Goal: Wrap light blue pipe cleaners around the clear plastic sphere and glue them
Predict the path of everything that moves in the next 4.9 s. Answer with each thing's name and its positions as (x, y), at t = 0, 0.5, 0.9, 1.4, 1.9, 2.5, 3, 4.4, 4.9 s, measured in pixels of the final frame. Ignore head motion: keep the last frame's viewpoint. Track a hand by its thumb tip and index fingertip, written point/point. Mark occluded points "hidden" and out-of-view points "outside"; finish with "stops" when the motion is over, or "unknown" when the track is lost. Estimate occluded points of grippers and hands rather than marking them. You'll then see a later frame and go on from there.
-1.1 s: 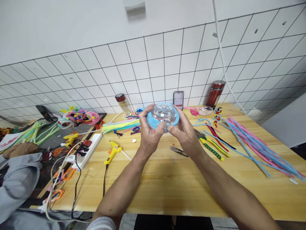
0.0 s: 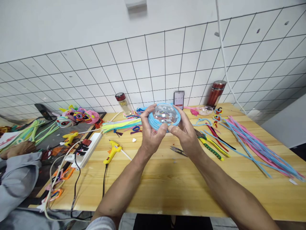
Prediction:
clear plastic sphere wrapped with light blue pipe cleaners: (164, 117) (163, 117) (164, 117) (161, 117) (162, 119) (160, 120) (159, 119) (158, 120) (157, 120)
left hand: (166, 124)/(154, 110) (166, 123)/(152, 109) (166, 124)/(153, 110) (150, 113)/(152, 108) (148, 111)/(159, 111) (149, 110)/(158, 108) (148, 111)/(155, 109) (144, 110)/(156, 108) (145, 110)/(154, 109)
right hand: (167, 124)/(170, 106) (171, 123)/(168, 104) (167, 123)/(169, 103) (160, 126)/(167, 105) (159, 133)/(168, 104) (159, 131)/(168, 112) (159, 131)/(164, 118) (163, 137)/(180, 109) (157, 136)/(167, 110)

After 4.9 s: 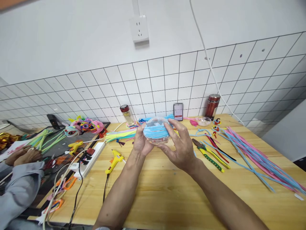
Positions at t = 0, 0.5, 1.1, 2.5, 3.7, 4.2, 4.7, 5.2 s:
left hand: (146, 122)/(154, 121) (149, 122)/(156, 120) (148, 122)/(154, 120) (136, 133)/(145, 127) (152, 124)/(151, 120) (154, 127)/(152, 120) stops
right hand: (157, 145)/(165, 122) (159, 141)/(164, 122) (159, 140)/(163, 124) (154, 140)/(157, 126) (157, 141)/(165, 125) stops

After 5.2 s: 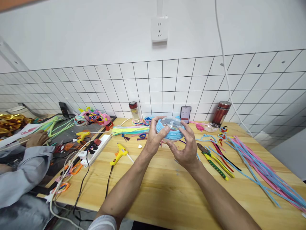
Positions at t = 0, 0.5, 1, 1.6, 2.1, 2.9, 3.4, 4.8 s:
left hand: (167, 126)/(164, 119) (165, 125)/(163, 117) (178, 135)/(160, 113) (162, 121)/(165, 117) (163, 120)/(167, 117) (169, 125)/(163, 119) (167, 122)/(166, 118) (179, 137)/(160, 113)
right hand: (168, 141)/(179, 127) (168, 141)/(180, 127) (168, 141)/(184, 122) (167, 143)/(184, 119) (166, 139)/(188, 119) (168, 139)/(179, 121) (171, 138)/(182, 122) (170, 140)/(184, 120)

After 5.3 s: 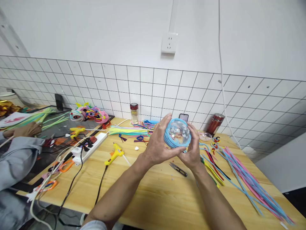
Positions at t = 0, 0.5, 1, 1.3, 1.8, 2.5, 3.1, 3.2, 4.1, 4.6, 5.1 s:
clear plastic sphere wrapped with light blue pipe cleaners: (177, 134) (173, 135) (174, 133) (176, 132) (193, 164) outside (160, 203) (158, 196) (158, 193) stops
left hand: (185, 149)/(171, 117) (175, 136)/(168, 119) (173, 134)/(169, 120) (178, 137)/(175, 124) (193, 171)/(184, 152) outside (154, 213)/(149, 206) (153, 207)/(148, 201) (155, 201)/(153, 196) (154, 201)/(152, 196) (156, 196)/(154, 193)
right hand: (173, 145)/(188, 127) (168, 149)/(185, 124) (169, 145)/(183, 124) (170, 144)/(184, 124) (191, 182)/(201, 151) outside/(185, 214) (159, 224)/(165, 182) (159, 217)/(161, 178) (163, 210)/(158, 175) (162, 208)/(157, 175) (161, 209)/(161, 176)

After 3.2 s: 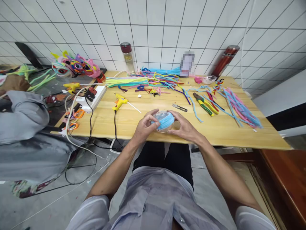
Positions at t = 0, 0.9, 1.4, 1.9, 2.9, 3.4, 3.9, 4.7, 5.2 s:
left hand: (161, 123)/(156, 124) (161, 123)/(160, 121) (161, 124)/(159, 121) (163, 120)/(160, 120) (161, 119)/(159, 119) (162, 119)/(160, 119) (162, 121)/(161, 119) (168, 122)/(167, 119) (172, 120)/(173, 110)
right hand: (165, 133)/(165, 111) (168, 130)/(162, 110) (167, 129)/(162, 109) (166, 129)/(165, 110) (164, 131)/(170, 113) (168, 127)/(169, 114) (176, 120)/(175, 110) (122, 107)/(127, 109) (113, 105)/(119, 110)

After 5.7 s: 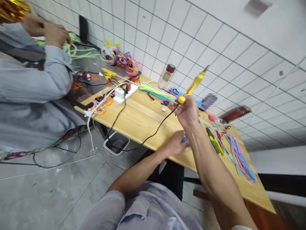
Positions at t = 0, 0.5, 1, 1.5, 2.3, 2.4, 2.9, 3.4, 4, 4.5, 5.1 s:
clear plastic sphere wrapped with light blue pipe cleaners: (190, 145) (189, 144) (191, 144) (193, 145) (196, 147) stops
yellow hot glue gun: (194, 85) (287, 152) (241, 154) (239, 156) (226, 152) (225, 152) (222, 150) (221, 150) (221, 150) (221, 149) (225, 151)
right hand: (183, 94)/(178, 100) (270, 159)/(267, 166) (232, 157)/(225, 153) (236, 161)/(228, 160) (230, 156)/(223, 161) (229, 156)/(224, 163) (225, 153)/(223, 161) (224, 154)/(223, 162) (223, 153)/(224, 162) (223, 152)/(224, 162) (226, 154)/(223, 162)

